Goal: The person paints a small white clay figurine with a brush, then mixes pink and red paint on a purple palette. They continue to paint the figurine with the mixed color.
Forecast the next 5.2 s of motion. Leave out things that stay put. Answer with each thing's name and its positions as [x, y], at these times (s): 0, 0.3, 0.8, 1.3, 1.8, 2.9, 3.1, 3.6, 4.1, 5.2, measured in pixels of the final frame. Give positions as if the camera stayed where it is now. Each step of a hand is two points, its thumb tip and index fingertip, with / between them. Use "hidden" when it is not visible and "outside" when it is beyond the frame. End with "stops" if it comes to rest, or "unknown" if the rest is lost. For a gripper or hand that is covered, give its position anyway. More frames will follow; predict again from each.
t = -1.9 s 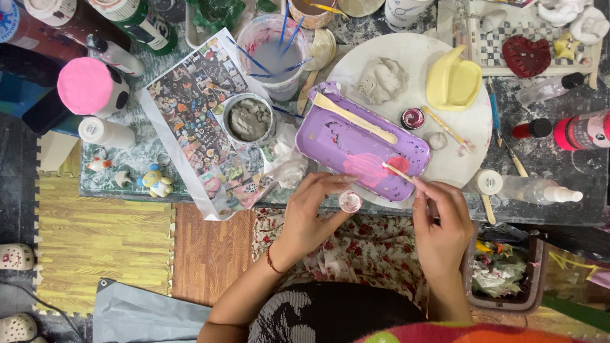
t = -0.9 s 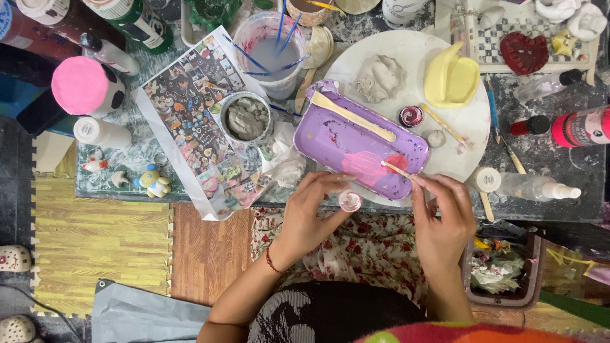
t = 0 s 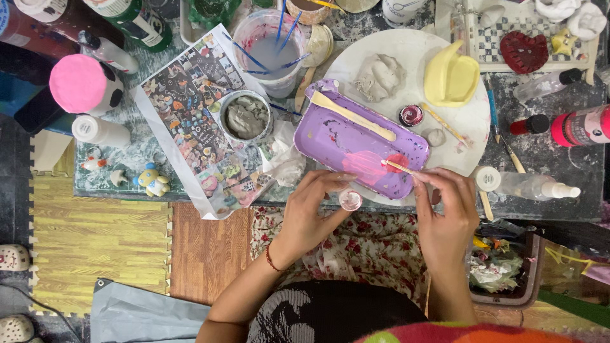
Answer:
small white paint pot: [350, 200] [350, 200] [350, 200] [350, 200] [350, 200] [351, 200] [351, 200] [352, 200] [352, 200] [339, 191]
yellow-handled paintbrush: [413, 173] [413, 172] [412, 172] [412, 172] [411, 171] [412, 174] [412, 173] [412, 171] [411, 170] [405, 154]
left hand: [351, 208]/[342, 188] [351, 207]/[340, 188] [350, 208]/[341, 188] [350, 208]/[341, 188] [352, 208]/[342, 188] [351, 207]/[341, 187] [349, 208]/[342, 188] [352, 208]/[343, 188] [352, 208]/[342, 187] [338, 198]/[329, 179]
right hand: [416, 182]/[422, 171] [415, 181]/[419, 168] [412, 179]/[416, 166] [410, 179]/[416, 169] [408, 176]/[415, 169] [407, 178]/[414, 170] [408, 177]/[417, 170] [408, 175]/[414, 165] [407, 175]/[416, 166] [400, 161]/[405, 149]

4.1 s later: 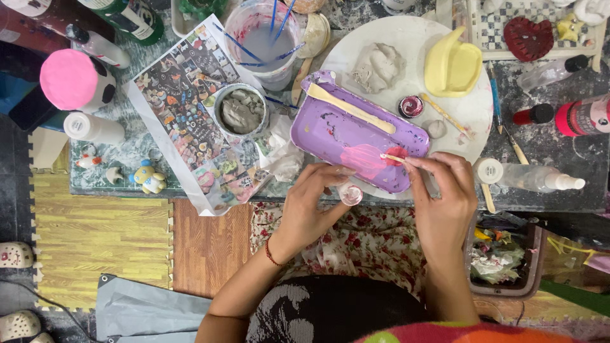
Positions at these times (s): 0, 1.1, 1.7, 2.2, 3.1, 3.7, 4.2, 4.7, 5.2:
small white paint pot: [351, 194] [337, 185] [335, 184] [335, 184] [334, 184] [335, 184] [334, 187] stops
yellow-handled paintbrush: [411, 163] [404, 146] [400, 142] [398, 142] [389, 145] [386, 145] [406, 139] [394, 223] [353, 198]
left hand: [351, 202]/[340, 181] [336, 192]/[327, 173] [336, 192]/[325, 173] [336, 192]/[324, 172] [336, 191]/[324, 173] [337, 192]/[326, 173] [337, 194]/[324, 175] [338, 195]/[327, 176] [335, 194]/[329, 177]
right hand: [407, 168]/[416, 158] [399, 154]/[404, 141] [392, 151]/[399, 141] [393, 150]/[396, 142] [390, 153]/[391, 142] [390, 155]/[390, 143] [402, 145]/[410, 137] [388, 224]/[395, 217] [355, 209]/[360, 201]

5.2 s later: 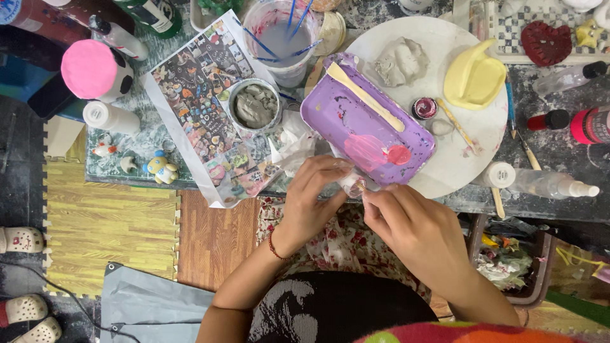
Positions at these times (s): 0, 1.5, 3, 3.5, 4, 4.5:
yellow-handled paintbrush: [368, 193] [360, 196] [384, 203] [430, 175] [413, 168] [412, 167]
left hand: [348, 190]/[343, 173] [348, 189]/[341, 169] [346, 186]/[346, 160] [348, 192]/[349, 166] stops
right hand: [369, 205]/[375, 197] [360, 206]/[368, 198] [379, 210]/[386, 199] [428, 177]/[433, 168] [411, 172]/[416, 164] [409, 170]/[413, 160]

